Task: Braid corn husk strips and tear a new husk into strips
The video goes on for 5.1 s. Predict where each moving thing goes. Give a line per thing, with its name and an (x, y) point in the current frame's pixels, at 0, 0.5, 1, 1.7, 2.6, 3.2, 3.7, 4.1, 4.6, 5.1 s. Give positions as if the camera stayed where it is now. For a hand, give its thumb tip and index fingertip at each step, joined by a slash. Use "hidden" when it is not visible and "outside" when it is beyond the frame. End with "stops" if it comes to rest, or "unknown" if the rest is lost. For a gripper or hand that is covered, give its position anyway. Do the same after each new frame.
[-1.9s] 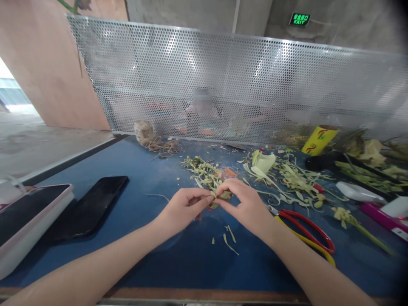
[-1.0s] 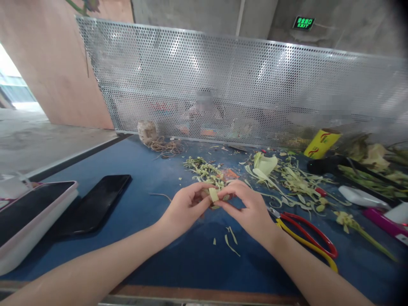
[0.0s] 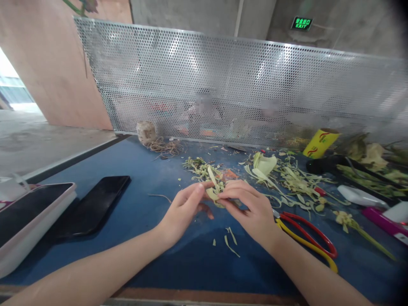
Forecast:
left hand: (209, 186)/(216, 183) (220, 199)/(215, 203) (216, 194)/(213, 203) (215, 196)/(212, 206) (215, 193)/(212, 203) (218, 193)/(217, 196) (213, 203)/(220, 199) (215, 205)/(216, 205) (211, 203)/(218, 205) (215, 201)/(218, 200)
right hand: (224, 200)/(219, 202) (222, 202)/(227, 200) (219, 204)/(225, 202) (225, 190)/(219, 187) (221, 204)/(210, 201) (218, 200)/(217, 205) (225, 198)/(224, 187) (224, 203)/(221, 189) (227, 201)/(218, 191) (231, 199)/(226, 176)

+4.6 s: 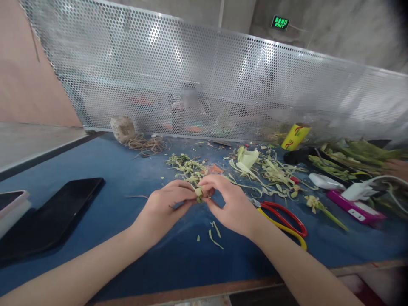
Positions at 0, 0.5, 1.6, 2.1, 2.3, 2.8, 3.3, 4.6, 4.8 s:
pale green corn husk braid: (199, 194) (199, 188) (200, 188) (204, 185) (207, 186) (201, 189) (202, 190) (194, 194) (199, 197)
left hand: (193, 201)/(201, 202) (196, 199)/(200, 198) (194, 193)/(195, 192) (197, 196)/(198, 175) (197, 203)/(200, 182) (196, 197)/(199, 207) (199, 199)/(196, 200) (200, 198)/(202, 193) (200, 197)/(203, 199)
right hand: (209, 198)/(199, 188) (212, 195)/(206, 173) (206, 180)/(209, 185) (220, 171)/(222, 178) (221, 171)/(223, 178) (196, 193)/(207, 180) (196, 198)/(204, 181) (200, 191)/(202, 195) (200, 190)/(204, 193)

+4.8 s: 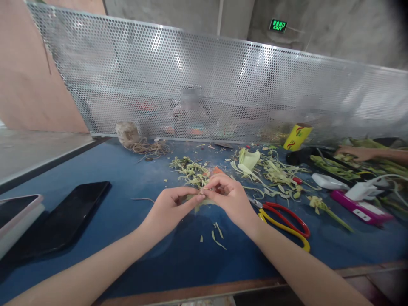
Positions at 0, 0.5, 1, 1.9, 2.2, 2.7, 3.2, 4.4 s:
pale green corn husk braid: (201, 198) (201, 198) (194, 192) (204, 200) (209, 192) (204, 200) (200, 199) (202, 192)
left hand: (203, 198)/(206, 200) (203, 203)/(205, 203) (197, 197)/(194, 201) (198, 207)/(193, 183) (200, 202)/(192, 184) (196, 195)/(196, 201) (192, 188)/(190, 193) (206, 204)/(194, 184)
right hand: (203, 192)/(207, 194) (208, 185)/(207, 184) (210, 192)/(214, 195) (198, 207)/(201, 208) (204, 195)/(209, 198) (195, 206)/(197, 213) (196, 199)/(193, 216) (201, 197)/(196, 194)

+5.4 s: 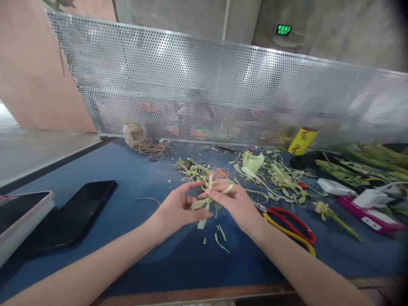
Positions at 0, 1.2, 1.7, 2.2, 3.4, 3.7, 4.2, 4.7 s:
pale green corn husk braid: (208, 200) (212, 201) (209, 203) (200, 192) (206, 200) (207, 207) (204, 202) (199, 199)
left hand: (212, 214)/(204, 186) (207, 212)/(204, 220) (206, 200)/(203, 202) (196, 187)/(190, 194) (206, 208)/(197, 187) (211, 216)/(212, 207) (207, 207)/(206, 204) (204, 204)/(199, 200)
right hand: (209, 193)/(202, 196) (214, 188)/(206, 185) (207, 198)/(202, 187) (203, 209)/(207, 188) (214, 187)/(212, 193) (210, 194)/(209, 199) (226, 197)/(212, 191) (208, 213)/(203, 218)

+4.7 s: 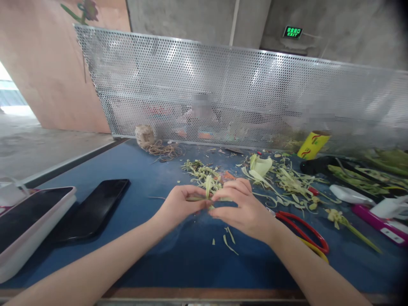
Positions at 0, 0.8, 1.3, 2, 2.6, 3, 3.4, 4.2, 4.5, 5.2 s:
pale green corn husk braid: (209, 199) (211, 194) (209, 200) (213, 200) (219, 198) (218, 198) (214, 198) (211, 197) (212, 198) (211, 214)
left hand: (214, 204)/(209, 200) (215, 197)/(193, 168) (212, 197)/(202, 184) (216, 206)/(212, 199) (217, 208)/(219, 203) (220, 207)/(220, 203) (217, 199)/(215, 202) (220, 204)/(222, 207) (218, 205)/(219, 209) (223, 221)/(220, 229)
right hand: (218, 213)/(214, 217) (215, 196)/(218, 189) (217, 214)/(208, 211) (216, 208)/(217, 208) (215, 198)/(228, 208) (217, 197)/(224, 194) (219, 203)/(213, 201) (223, 201)/(211, 200) (222, 201)/(213, 191) (218, 211)/(206, 214)

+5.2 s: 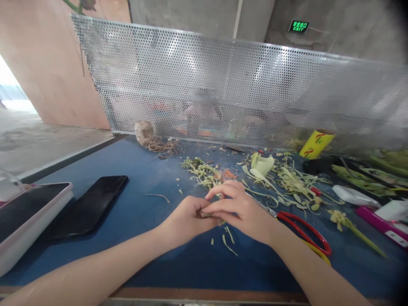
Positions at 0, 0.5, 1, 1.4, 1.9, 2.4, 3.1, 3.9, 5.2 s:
pale green corn husk braid: (210, 214) (219, 216) (218, 212) (217, 211) (216, 212) (215, 207) (216, 205) (219, 212) (220, 193)
left hand: (223, 221)/(219, 229) (224, 222)/(224, 226) (222, 221)/(223, 220) (219, 222)/(221, 220) (220, 223)/(221, 220) (218, 215)/(221, 214) (218, 213)/(222, 213) (217, 218)/(225, 220) (215, 206)/(206, 184)
right hand: (217, 211)/(205, 214) (223, 221)/(225, 223) (224, 216)/(225, 215) (224, 211)/(225, 209) (224, 213)/(229, 217) (225, 209)/(224, 213) (221, 208)/(222, 204) (220, 221)/(224, 207) (219, 202)/(226, 181)

